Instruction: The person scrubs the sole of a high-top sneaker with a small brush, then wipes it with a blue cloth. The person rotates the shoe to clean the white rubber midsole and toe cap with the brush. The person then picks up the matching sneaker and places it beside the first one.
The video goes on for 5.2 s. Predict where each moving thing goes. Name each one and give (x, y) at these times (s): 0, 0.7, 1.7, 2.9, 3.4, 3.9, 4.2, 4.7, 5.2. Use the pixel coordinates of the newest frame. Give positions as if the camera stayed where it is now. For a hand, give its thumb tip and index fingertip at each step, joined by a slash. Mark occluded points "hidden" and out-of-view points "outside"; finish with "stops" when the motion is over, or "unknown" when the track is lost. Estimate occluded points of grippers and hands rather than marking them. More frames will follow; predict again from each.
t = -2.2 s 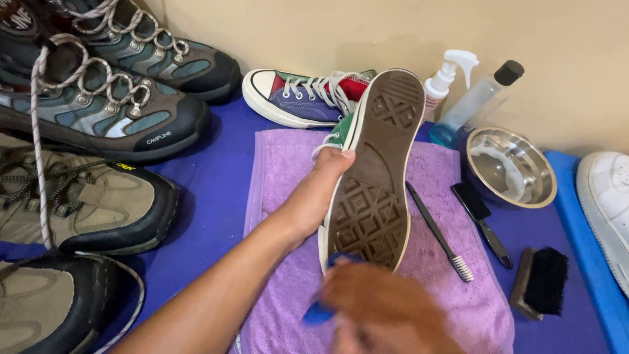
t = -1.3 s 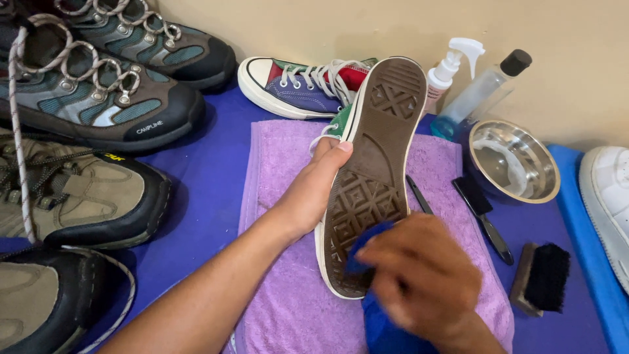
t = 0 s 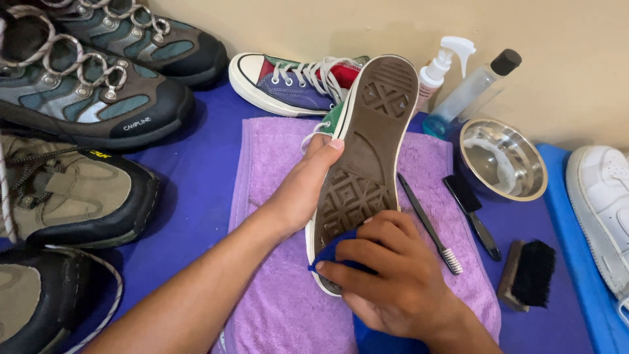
blue cloth: (371, 329) (372, 333) (369, 337) (366, 335) (341, 292) (371, 325) (342, 252) (343, 256) (338, 249)
right hand: (338, 271)/(323, 270) (350, 275)/(342, 281) (351, 276)/(330, 282) (370, 304)/(354, 312) (352, 303)/(343, 309) (354, 260)/(338, 248) (336, 274)/(330, 266) (340, 274)/(330, 268) (334, 263)/(329, 259)

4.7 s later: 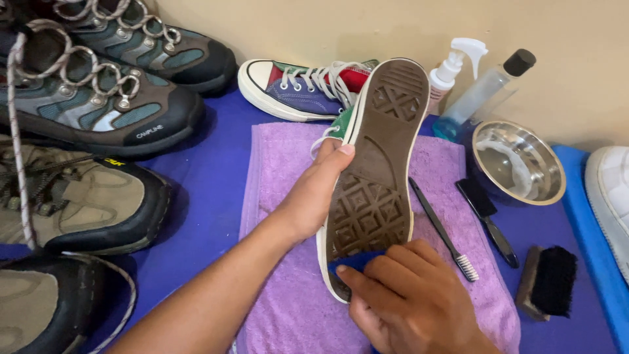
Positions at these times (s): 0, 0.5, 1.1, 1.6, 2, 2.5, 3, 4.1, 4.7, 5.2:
multicolor high-top sneaker: (372, 175) (373, 174) (374, 175) (373, 176) (372, 175) (373, 175) (377, 175) (375, 180) (382, 178) (369, 154)
blue cloth: (356, 262) (348, 255) (353, 240) (381, 329) (354, 241) (395, 339) (406, 310) (450, 293) (460, 328) outside
left hand: (345, 147)/(350, 159) (346, 146)/(354, 157) (346, 146)/(354, 158) (346, 149)/(348, 162) (343, 147)/(349, 162) (347, 147)/(346, 163) (351, 145)/(347, 163) (367, 172)/(369, 144) (376, 182)/(385, 141) (344, 161)/(357, 125)
right hand: (352, 281)/(343, 274) (347, 269)/(341, 265) (347, 262)/(337, 245) (363, 249)/(353, 228) (345, 258)/(337, 248) (363, 238)/(356, 223) (418, 188)/(406, 179) (501, 216)/(482, 206) (532, 335)/(507, 309) (449, 185)/(435, 185)

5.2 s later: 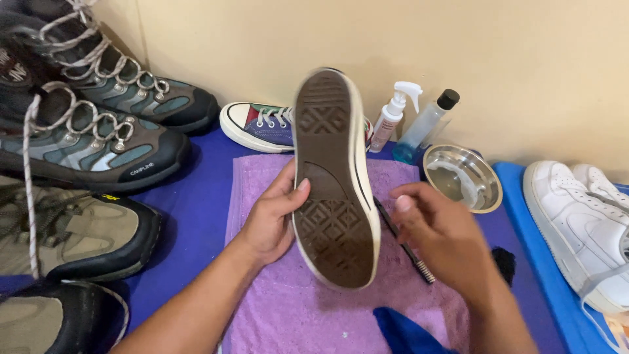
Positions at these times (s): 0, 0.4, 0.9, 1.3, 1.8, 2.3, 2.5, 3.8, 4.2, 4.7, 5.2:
multicolor high-top sneaker: (332, 179) (312, 148) (322, 147) (347, 150) (334, 146) (337, 155) (330, 158) (372, 139) (354, 166) (368, 199) (348, 173)
left hand: (310, 185)/(322, 155) (289, 167)/(301, 144) (311, 180)/(318, 154) (303, 143)/(367, 139) (289, 137)/(375, 139) (294, 161)/(363, 135) (292, 150)/(344, 137) (397, 197)/(401, 173) (337, 169)/(376, 168) (349, 194)/(389, 192) (335, 225)/(369, 200)
right hand: (399, 201)/(390, 202) (347, 247)/(363, 197) (361, 234)/(389, 197) (358, 250)/(400, 209) (358, 251)/(398, 210) (390, 226)/(392, 194) (394, 215)/(386, 193) (343, 242)/(431, 190) (348, 293)/(444, 201) (361, 327)/(437, 238) (335, 273)/(426, 210)

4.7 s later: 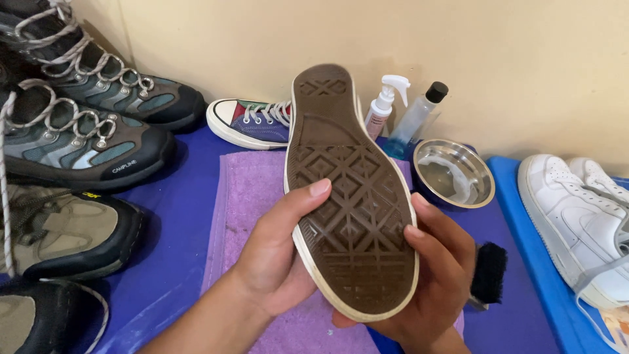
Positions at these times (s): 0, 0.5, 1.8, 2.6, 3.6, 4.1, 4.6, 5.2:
multicolor high-top sneaker: (346, 192) (328, 167) (327, 159) (318, 175) stops
black toothbrush with white bristles: hidden hidden hidden (384, 225) (464, 214) (438, 254) (393, 264) (414, 255)
left hand: (325, 187)/(369, 186) (314, 219)/(351, 194) (287, 172)/(335, 166) (299, 181)/(324, 173) (298, 174)/(326, 166) (300, 178)/(324, 168) (302, 183)/(323, 176) (303, 184)/(326, 173)
right hand: (339, 323)/(416, 231) (317, 269)/(405, 203) (344, 261)/(326, 258) (380, 243)/(394, 234) (506, 201)/(465, 219) (445, 253)/(433, 247) (395, 263)/(384, 261) (421, 245)/(406, 250)

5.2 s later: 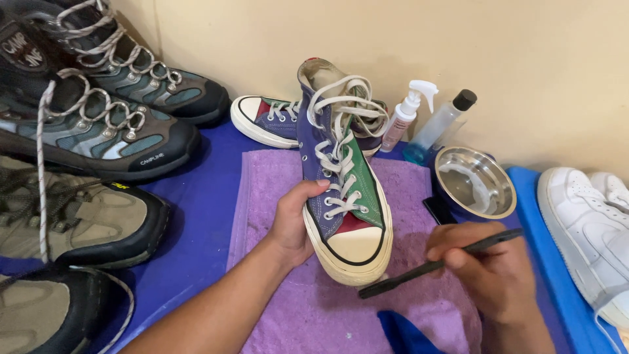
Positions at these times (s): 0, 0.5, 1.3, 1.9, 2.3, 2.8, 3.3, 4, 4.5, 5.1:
black toothbrush with white bristles: (440, 264) (435, 264) (441, 252) (421, 268) (430, 261) (425, 259) (436, 253) (424, 258) (450, 255) (418, 264)
right hand: (451, 254)/(433, 257) (457, 260)/(439, 257) (449, 238)/(434, 237) (425, 262)/(403, 262) (436, 261)/(415, 258) (435, 254)/(418, 256) (454, 249)/(435, 249) (442, 263)/(419, 261) (466, 252)/(452, 251) (443, 267)/(420, 265)

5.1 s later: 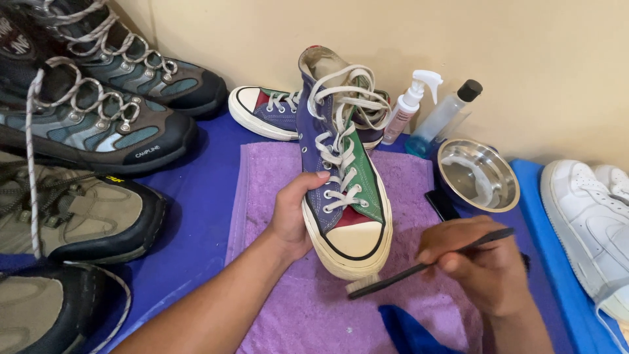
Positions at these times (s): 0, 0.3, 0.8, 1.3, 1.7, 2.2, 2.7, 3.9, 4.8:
multicolor high-top sneaker: (343, 171) (342, 170) (343, 170) (345, 172) (351, 172) (351, 172) (350, 174) (280, 127) (278, 136)
blue cloth: (410, 331) (410, 331) (410, 331) (402, 335) (377, 306) (369, 280) (413, 310) (406, 300) (406, 300)
black toothbrush with white bristles: (430, 264) (504, 227) (415, 245) (415, 245) (415, 245) (415, 245) (415, 245) (415, 245) hidden
left hand: (326, 176)/(348, 167) (325, 176)/(347, 167) (326, 174)/(350, 166) (331, 176)/(352, 169) (345, 180)/(359, 174) (345, 183)/(359, 185) (342, 184)/(357, 181) (320, 159)/(304, 140) (308, 157)/(295, 147)
right hand: (445, 262)/(421, 259) (491, 192)/(498, 219) (407, 278)/(418, 260) (431, 329)/(411, 348) (366, 313)/(389, 322) (348, 279)/(369, 294) (402, 267)/(422, 271) (412, 224)/(420, 250) (387, 224)/(391, 225)

